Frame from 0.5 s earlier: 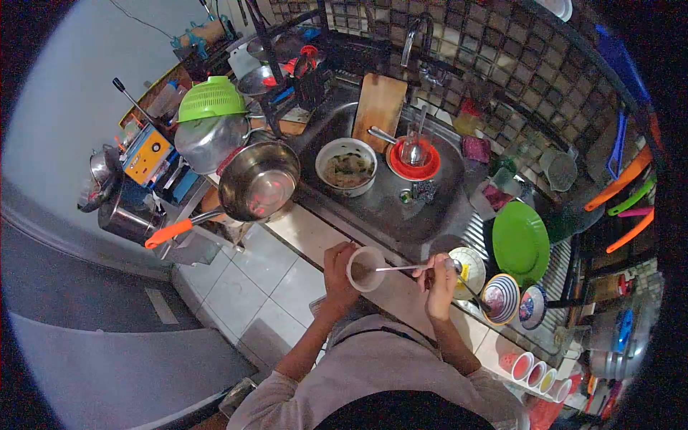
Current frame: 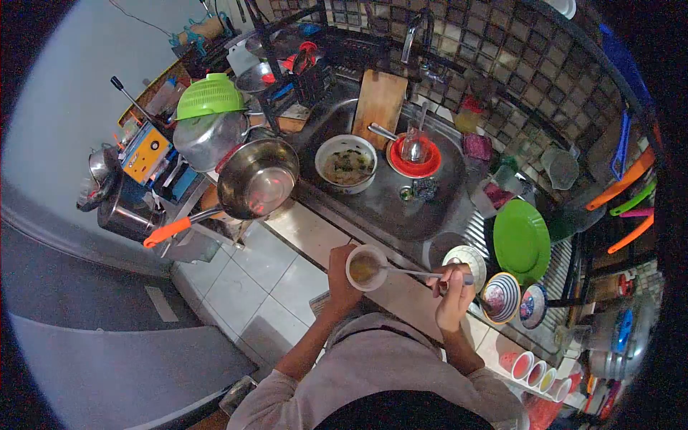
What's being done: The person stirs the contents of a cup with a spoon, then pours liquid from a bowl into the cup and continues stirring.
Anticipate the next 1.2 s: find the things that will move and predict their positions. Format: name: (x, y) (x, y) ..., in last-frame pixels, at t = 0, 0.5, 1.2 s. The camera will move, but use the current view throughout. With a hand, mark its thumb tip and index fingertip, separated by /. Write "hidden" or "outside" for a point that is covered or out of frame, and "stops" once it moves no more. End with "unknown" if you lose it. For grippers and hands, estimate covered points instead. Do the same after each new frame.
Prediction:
long metal spoon: (421, 274) (407, 278) (415, 268)
right hand: (458, 271)/(446, 277) (436, 293)/(427, 290) (444, 254)/(435, 265)

